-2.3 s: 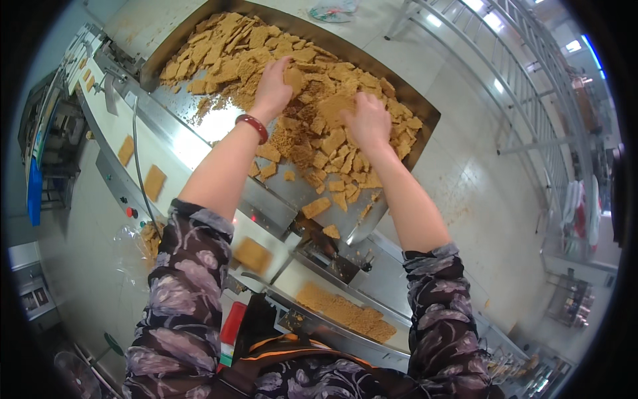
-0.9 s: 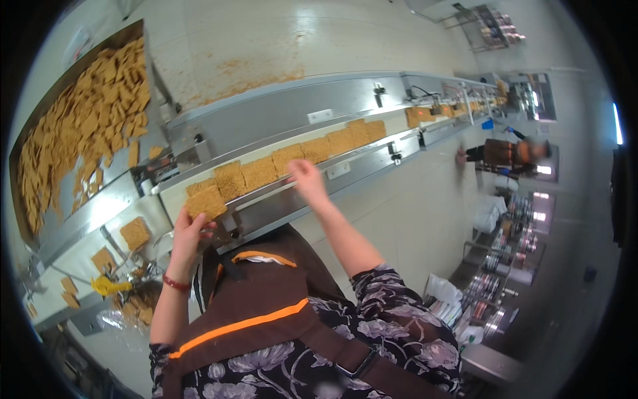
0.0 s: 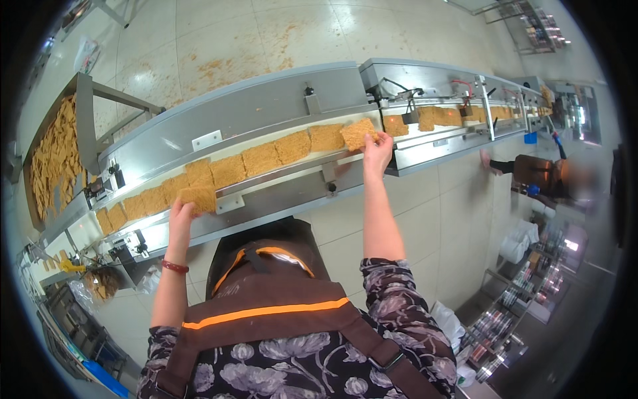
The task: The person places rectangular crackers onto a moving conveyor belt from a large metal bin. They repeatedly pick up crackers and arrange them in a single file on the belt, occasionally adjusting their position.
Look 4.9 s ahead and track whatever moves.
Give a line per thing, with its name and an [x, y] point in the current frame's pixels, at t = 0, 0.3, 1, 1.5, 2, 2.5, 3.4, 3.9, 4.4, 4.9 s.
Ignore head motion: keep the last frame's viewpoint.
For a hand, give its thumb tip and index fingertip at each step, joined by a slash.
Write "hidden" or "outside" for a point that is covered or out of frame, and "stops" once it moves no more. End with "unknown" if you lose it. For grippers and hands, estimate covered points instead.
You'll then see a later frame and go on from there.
golden rectangular cracker: [197, 199] [234, 211] [275, 188] [320, 178] [346, 162] [419, 172] [353, 167] [348, 163] [385, 184] [310, 178]
golden rectangular cracker: hidden hidden hidden hidden [486, 119] [434, 154] [412, 121] hidden hidden hidden
golden rectangular cracker: hidden hidden hidden hidden hidden hidden hidden [422, 118] [397, 169] [312, 163]
left hand: [194, 205]/[196, 196] [225, 210]/[225, 203] [265, 186]/[267, 176] [313, 175]/[311, 167] [341, 160]/[336, 154] [412, 174]/[415, 161] [348, 168]/[344, 155] [341, 165]/[338, 153] [381, 180]/[380, 170] [301, 182]/[299, 171]
right hand: [367, 134]/[376, 133] [320, 148]/[329, 141] [351, 146]/[353, 149] [484, 117]/[483, 113] [482, 119]/[487, 111] [446, 152]/[445, 144] [407, 127]/[418, 116] [416, 121]/[428, 110] [410, 161]/[409, 158] [354, 129]/[366, 118]

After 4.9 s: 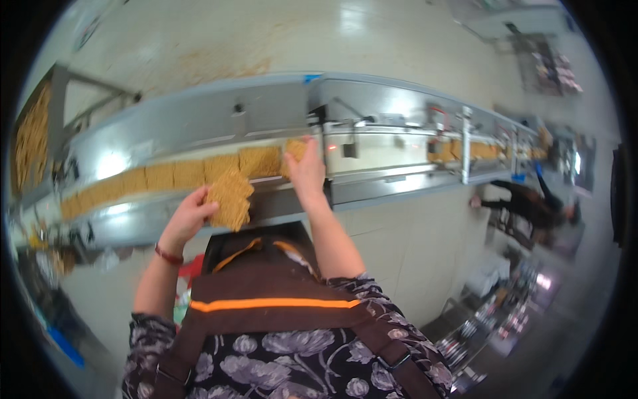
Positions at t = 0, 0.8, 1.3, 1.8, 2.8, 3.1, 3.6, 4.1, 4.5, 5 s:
golden rectangular cracker: [228, 202] [360, 162] [359, 191] [218, 244] [122, 236] [103, 231] [125, 237] [109, 233] [128, 236] [104, 237]
golden rectangular cracker: [233, 187] [337, 145] [353, 168] [211, 225] [117, 219] [102, 213] [125, 219] [109, 213] [130, 215] [109, 231]
golden rectangular cracker: hidden [480, 145] [500, 126] [225, 160] hidden hidden hidden hidden hidden hidden
golden rectangular cracker: hidden hidden hidden hidden [146, 179] [205, 174] [121, 213] [143, 187] hidden hidden
left hand: [216, 207]/[221, 192] [333, 166]/[320, 142] [349, 191]/[343, 176] [209, 249]/[206, 234] [115, 238]/[117, 227] [97, 229]/[100, 218] [119, 235]/[123, 227] [104, 231]/[107, 220] [120, 233]/[123, 227] [101, 232]/[106, 219]
right hand: [287, 152]/[304, 140] [468, 140]/[481, 141] [505, 132]/[503, 128] [234, 156]/[237, 156] [146, 177]/[153, 164] [208, 174]/[221, 170] [225, 163]/[235, 157] [147, 182]/[150, 179] [131, 213]/[139, 208] [278, 154]/[293, 146]

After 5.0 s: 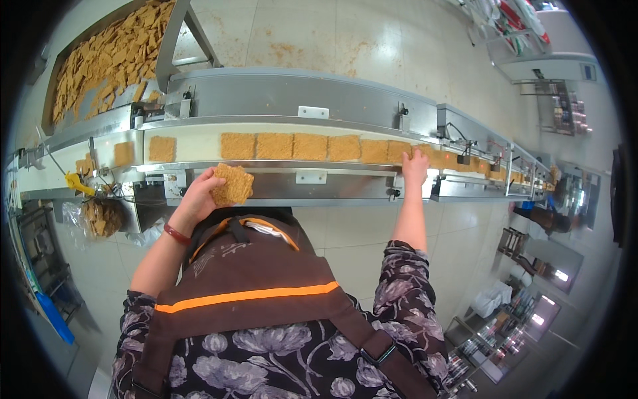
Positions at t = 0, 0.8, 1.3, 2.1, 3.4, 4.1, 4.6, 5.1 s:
golden rectangular cracker: [230, 187] [243, 182] [167, 166] [218, 141] hidden hidden hidden hidden
golden rectangular cracker: [237, 182] [285, 142] hidden hidden hidden hidden hidden hidden
golden rectangular cracker: hidden hidden hidden hidden hidden hidden [101, 52] [128, 36]
left hand: [226, 180]/[233, 168] [237, 178]/[243, 168] [163, 168]/[161, 157] [191, 151]/[188, 133] [135, 92]/[138, 93] [119, 50]/[118, 50] [104, 51]/[114, 48] [128, 37]/[139, 38]
right hand: [406, 154]/[418, 151] [292, 140]/[298, 136] [251, 141]/[263, 132] [312, 152]/[317, 149] [241, 97]/[244, 97] [135, 40]/[141, 38] [126, 42]/[121, 39] [158, 38]/[173, 20]

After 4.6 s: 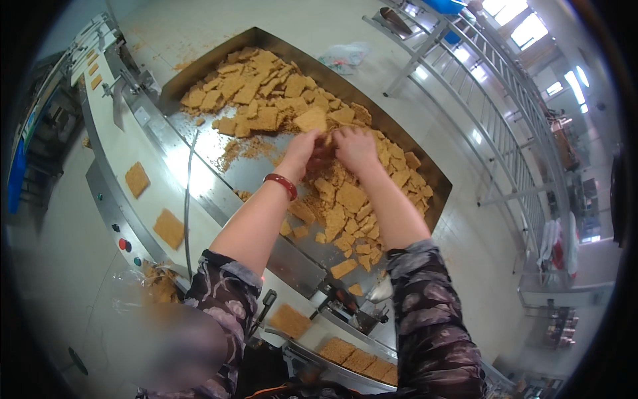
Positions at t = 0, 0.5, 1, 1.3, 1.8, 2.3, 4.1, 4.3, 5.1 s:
golden rectangular cracker: [311, 121] [374, 158] [409, 155] [401, 176] [396, 250] [431, 374] outside outside outside
golden rectangular cracker: hidden hidden hidden [363, 169] [404, 210] [400, 372] hidden hidden hidden
left hand: [319, 130]/[326, 138] [360, 161]/[364, 172] [351, 145]/[354, 148] [352, 182]/[347, 175] [327, 201]/[333, 195] [368, 295]/[371, 286] [344, 375]/[343, 367] [331, 370]/[331, 362] [319, 363]/[320, 354]
right hand: [341, 148]/[337, 133] [378, 198]/[395, 185] [405, 176]/[401, 174] [384, 157]/[369, 164] [409, 223]/[417, 218] [410, 374]/[410, 368] [367, 374]/[362, 369] [373, 364]/[375, 358] [399, 376]/[400, 374]

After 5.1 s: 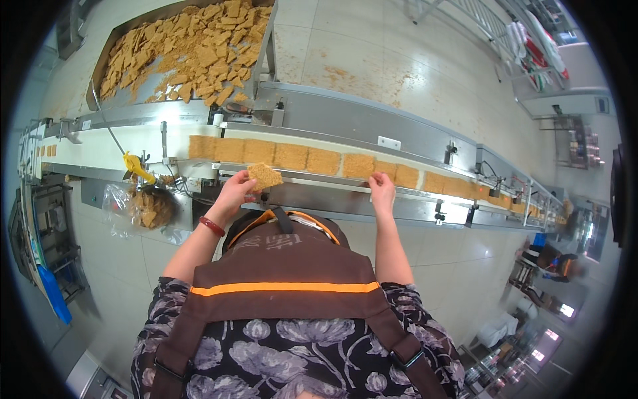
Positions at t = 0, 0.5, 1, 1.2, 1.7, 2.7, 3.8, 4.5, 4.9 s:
golden rectangular cracker: [264, 177] [214, 144] [243, 151] [243, 151] hidden hidden hidden hidden hidden
golden rectangular cracker: hidden hidden hidden hidden hidden hidden [205, 40] [285, 77] [280, 84]
left hand: [254, 179]/[257, 174] [208, 151]/[202, 135] [238, 157]/[228, 140] [237, 157]/[233, 145] [211, 100]/[198, 76] [232, 97]/[231, 96] [181, 35]/[181, 34] [135, 48]/[126, 51] [143, 45]/[143, 45]
right hand: [372, 177]/[375, 176] [383, 175]/[385, 175] [357, 165]/[359, 165] [317, 158]/[319, 156] [225, 110]/[225, 107] [310, 94]/[313, 96] [277, 47]/[281, 44] [250, 59]/[254, 54] [248, 60]/[250, 55]

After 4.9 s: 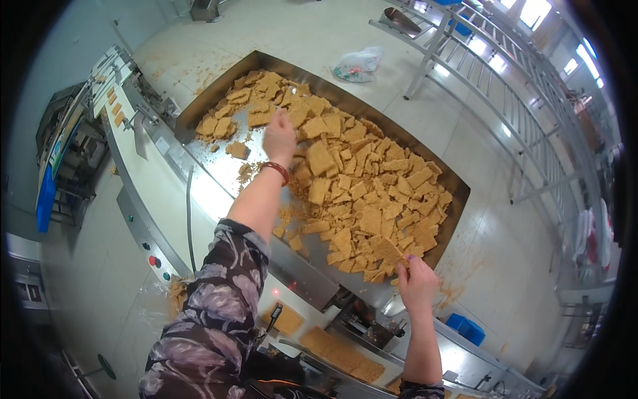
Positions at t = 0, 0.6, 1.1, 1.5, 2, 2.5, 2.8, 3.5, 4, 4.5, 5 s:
golden rectangular cracker: [389, 251] [388, 247] [389, 254] [376, 246] [422, 297] [393, 345] [404, 347] [404, 347] [404, 347] hidden hidden
golden rectangular cracker: hidden hidden hidden hidden [349, 133] [389, 363] [400, 379] [444, 372] [472, 384] [442, 396] [377, 392]
golden rectangular cracker: hidden hidden hidden hidden hidden hidden hidden outside [497, 398] outside outside
left hand: [282, 118]/[281, 115] [278, 138]/[275, 130] [286, 114]/[270, 108] [294, 103]/[287, 106] [354, 120]/[352, 111] [384, 360]/[383, 353] [394, 380]/[395, 372] [442, 379]/[440, 370] [473, 391]/[471, 383] outside/[435, 397] [369, 398]/[365, 390]
right hand: [401, 266]/[407, 261] [400, 265]/[406, 258] [400, 267]/[406, 263] [399, 263]/[405, 256] [458, 340]/[453, 334] [435, 383]/[439, 383] outside outside [498, 396]/[501, 397] outside outside

